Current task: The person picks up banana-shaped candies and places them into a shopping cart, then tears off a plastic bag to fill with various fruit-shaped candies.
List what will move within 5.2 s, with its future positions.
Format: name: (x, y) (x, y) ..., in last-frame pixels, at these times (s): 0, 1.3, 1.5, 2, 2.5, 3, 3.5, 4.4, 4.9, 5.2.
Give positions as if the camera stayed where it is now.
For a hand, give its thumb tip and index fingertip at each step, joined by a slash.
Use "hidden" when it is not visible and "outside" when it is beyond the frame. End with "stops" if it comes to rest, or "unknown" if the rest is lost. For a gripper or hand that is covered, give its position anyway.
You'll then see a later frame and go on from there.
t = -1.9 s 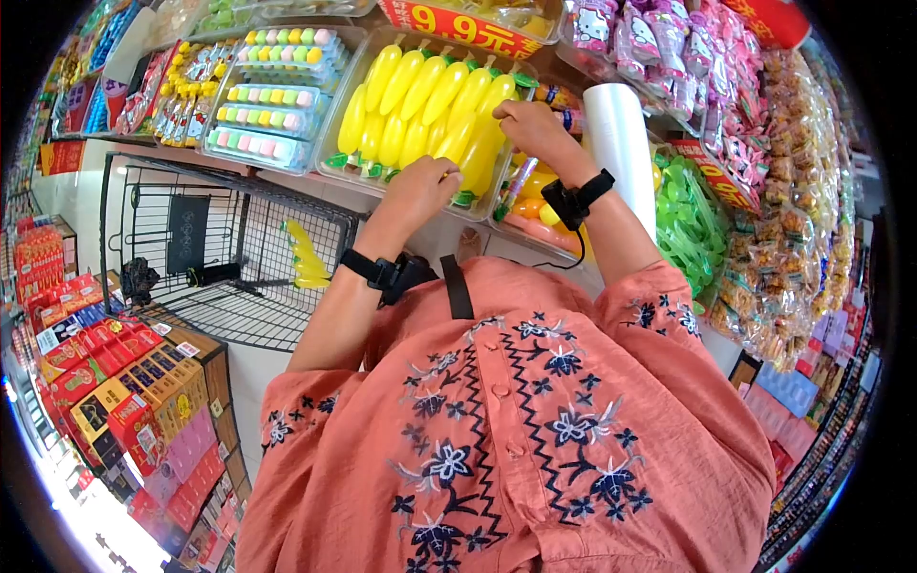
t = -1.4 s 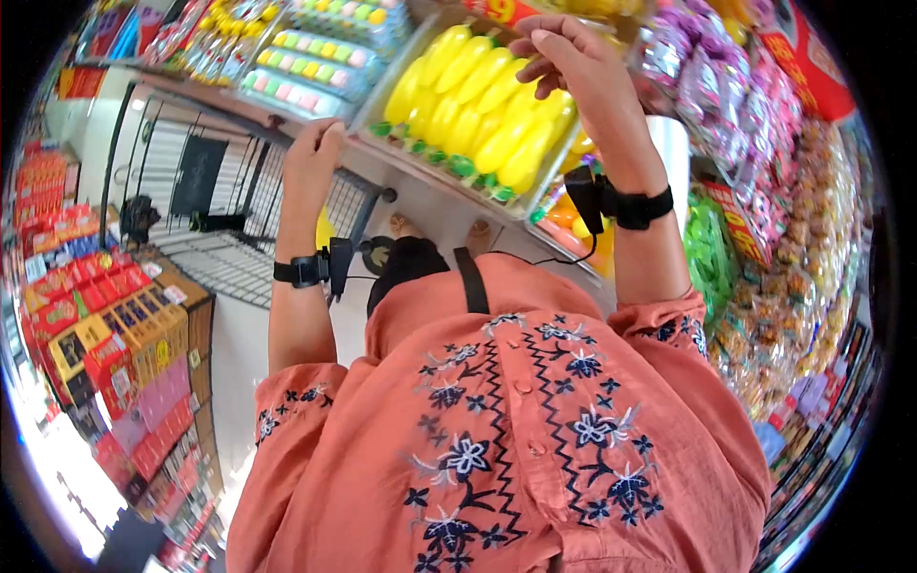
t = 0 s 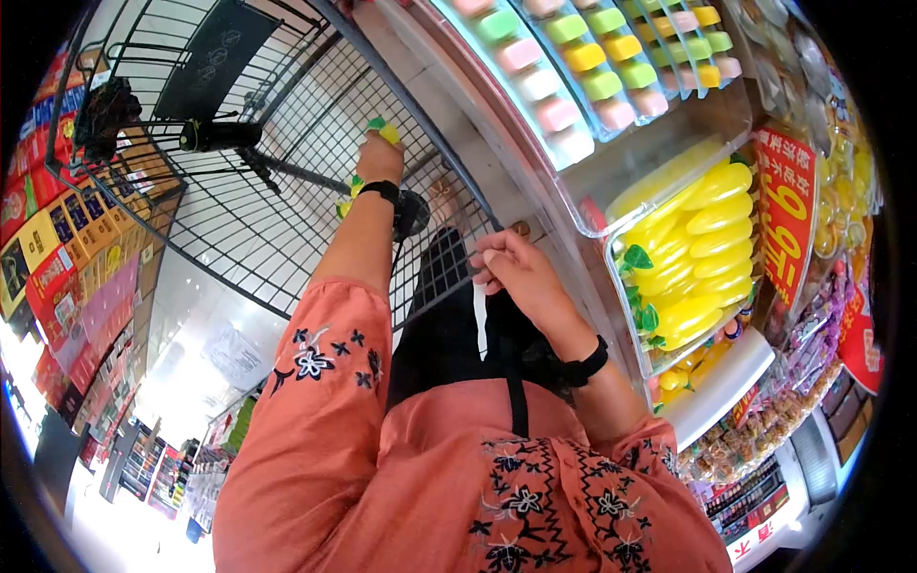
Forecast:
yellow banana-shaped candy: (387, 136) (691, 520) (717, 507) (735, 455) (711, 351) (706, 322) (705, 310) (696, 303) (695, 296) (688, 293)
left hand: (400, 146)/(373, 140) (606, 495)/(587, 465) (638, 483)/(632, 432) (691, 427)/(682, 412) (681, 326)/(665, 311) (676, 294)/(669, 261) (666, 294)/(655, 277) (681, 323)/(676, 302) (676, 323)/(669, 294) (704, 332)/(696, 298)
right hand: (488, 253)/(478, 247) (729, 444)/(713, 401) (764, 444)/(744, 401) (774, 404)/(755, 371) (747, 324)/(729, 310) (744, 315)/(727, 302) (740, 308)/(725, 295) (727, 298)/(715, 296) (736, 312)/(729, 297) (772, 326)/(767, 304)

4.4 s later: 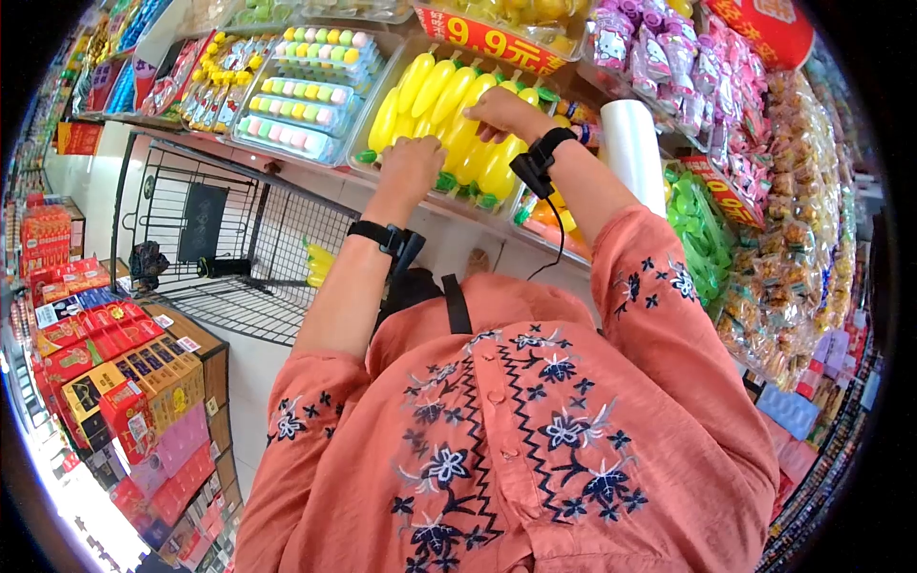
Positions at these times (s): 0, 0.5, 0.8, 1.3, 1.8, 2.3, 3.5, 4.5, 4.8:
yellow banana-shaped candy: (319, 255) (319, 255) (319, 255) (319, 255) (319, 255) (319, 255) (285, 233) (301, 176) (328, 159)
left hand: (444, 155)/(434, 150) (450, 160)/(433, 153) (430, 137)/(416, 132) (331, 210)/(331, 210) (280, 265)/(286, 270) (297, 265)/(297, 269) (272, 231)/(277, 238) (222, 209)/(255, 202) (238, 199)/(276, 193)
right hand: (465, 111)/(478, 122) (482, 108)/(479, 110) (479, 76)/(474, 76) (353, 172)/(349, 177) (335, 222)/(338, 227) (322, 232)/(326, 237) (311, 231)/(317, 233) (334, 124)/(320, 143) (359, 100)/(341, 123)

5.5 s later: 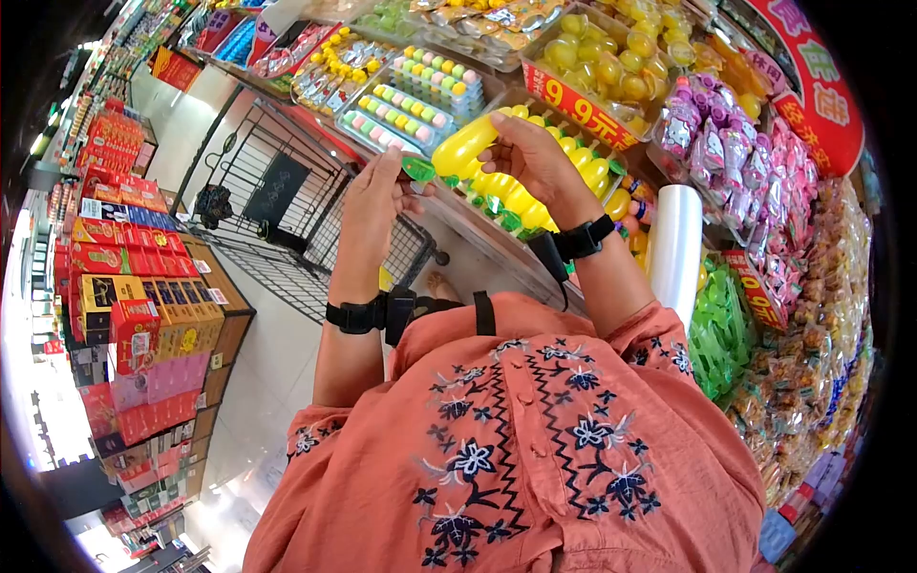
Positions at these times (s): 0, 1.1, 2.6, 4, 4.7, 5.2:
yellow banana-shaped candy: (467, 145) (499, 149) (517, 162) (474, 155) stops
left hand: (394, 150)/(417, 158) (463, 149)/(456, 144) (505, 177)/(491, 174) (336, 216)/(341, 221) (341, 266)/(344, 272) (366, 256)/(362, 264)
right hand: (499, 114)/(481, 126) (520, 122)/(521, 133) (507, 193)/(500, 195) (457, 173)/(450, 177) (389, 228)/(388, 231) (386, 228)/(385, 234)

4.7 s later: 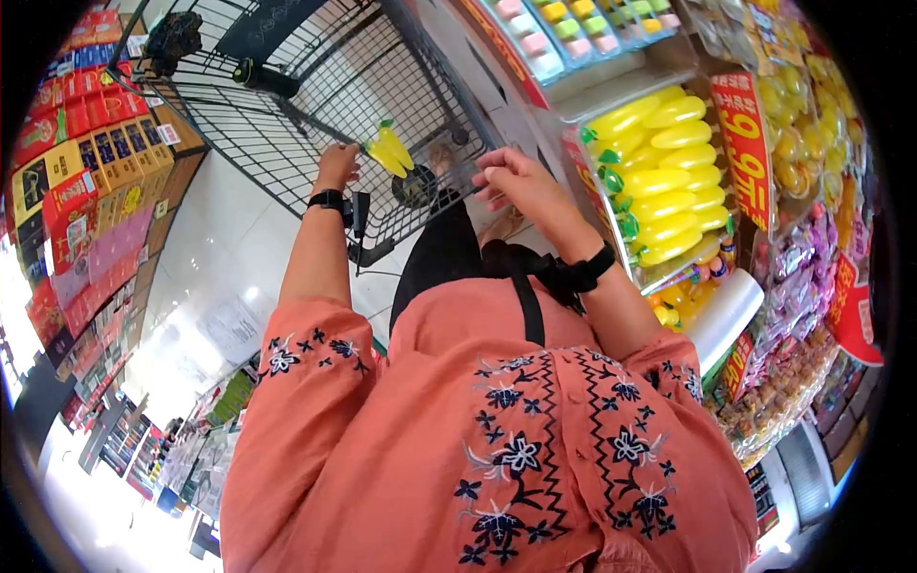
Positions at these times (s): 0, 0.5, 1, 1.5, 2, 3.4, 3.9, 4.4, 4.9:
yellow banana-shaped candy: (385, 159) (385, 159) (396, 143) (425, 100) (721, 254) (748, 286) (738, 265) (719, 236) (694, 177)
left hand: (357, 146)/(356, 151) (387, 130)/(377, 136) (410, 141)/(393, 136) (390, 82)/(404, 85) (694, 213)/(688, 191) (729, 293)/(725, 266) (716, 252)/(701, 233) (714, 244)/(694, 220) (698, 199)/(676, 171)
right hand: (490, 171)/(480, 166) (467, 149)/(458, 150) (477, 156)/(467, 157) (509, 168)/(506, 146) (715, 262)/(706, 216) (762, 283)/(742, 261) (762, 273)/(756, 255) (756, 239)/(744, 212) (731, 186)/(717, 171)

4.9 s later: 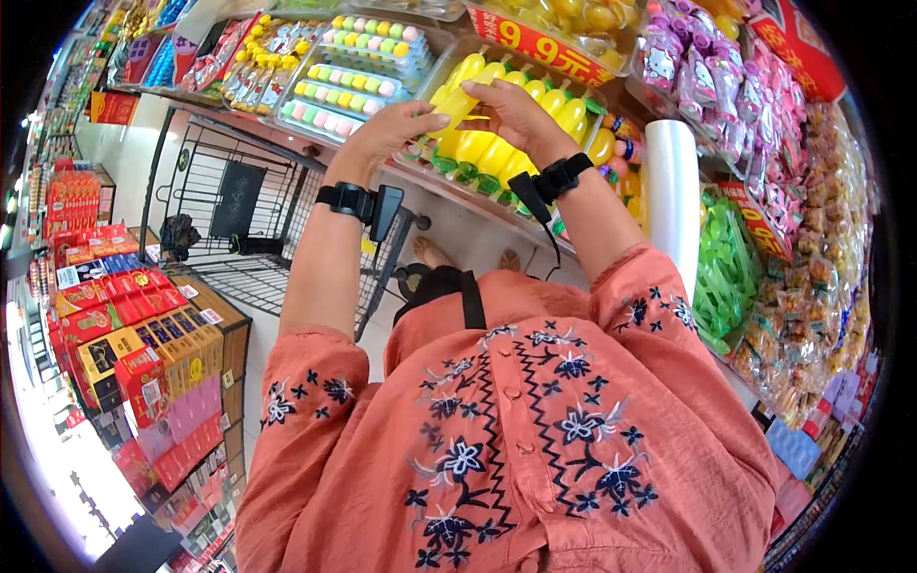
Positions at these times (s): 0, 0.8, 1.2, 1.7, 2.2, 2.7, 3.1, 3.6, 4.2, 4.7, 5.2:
yellow banana-shaped candy: (368, 245) (368, 245) (368, 245) (368, 245) (368, 245) (368, 245) (368, 245) (369, 248) (286, 187) (380, 133) (445, 146)
left hand: (446, 117)/(443, 118) (438, 119)/(427, 130) (437, 132)/(419, 132) (438, 135)/(420, 134) (419, 114)/(400, 110) (281, 246)/(286, 250) (333, 249)/(337, 258) (366, 238)/(363, 250) (277, 194)/(275, 181) (339, 170)/(333, 136) (398, 170)/(392, 147)
right hand: (467, 81)/(461, 85) (453, 142)/(444, 142) (450, 146)/(442, 148) (450, 150)/(444, 153) (452, 152)/(443, 150) (385, 187)/(380, 192) (350, 226)/(351, 232) (365, 228)/(366, 234) (326, 172)/(328, 191) (409, 97)/(402, 111) (469, 111)/(459, 128)

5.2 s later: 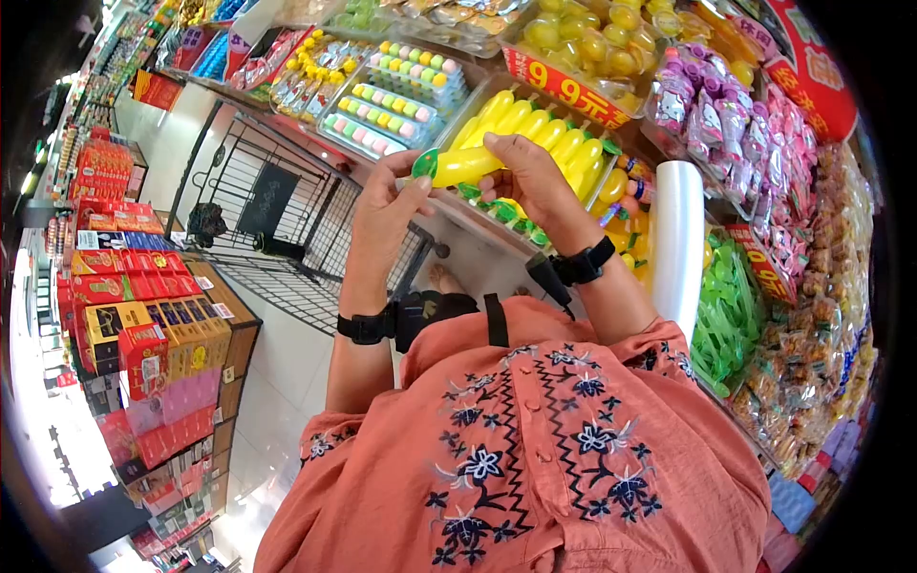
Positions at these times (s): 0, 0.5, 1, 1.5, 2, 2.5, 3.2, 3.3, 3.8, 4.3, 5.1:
yellow banana-shaped candy: (468, 165) (474, 149) (482, 113) (451, 112) (460, 116) (465, 121) (473, 138) (478, 143) (497, 150) (488, 146) (488, 152)
left hand: (425, 179)/(422, 159) (433, 162)/(435, 148) (423, 123)/(437, 131) (404, 129)/(413, 133) (421, 132)/(421, 132) (414, 132)/(433, 125) (428, 147)/(443, 152) (434, 153)/(445, 157) (450, 151)/(460, 153) (452, 148)/(459, 148) (458, 164)/(458, 163)
right hand: (492, 136)/(482, 151) (509, 135)/(488, 139) (514, 107)/(506, 101) (481, 102)/(470, 101) (491, 106)/(477, 109) (498, 111)/(485, 115) (505, 124)/(488, 129) (505, 127)/(491, 132) (520, 132)/(516, 136) (507, 124)/(507, 133) (493, 136)/(509, 138)

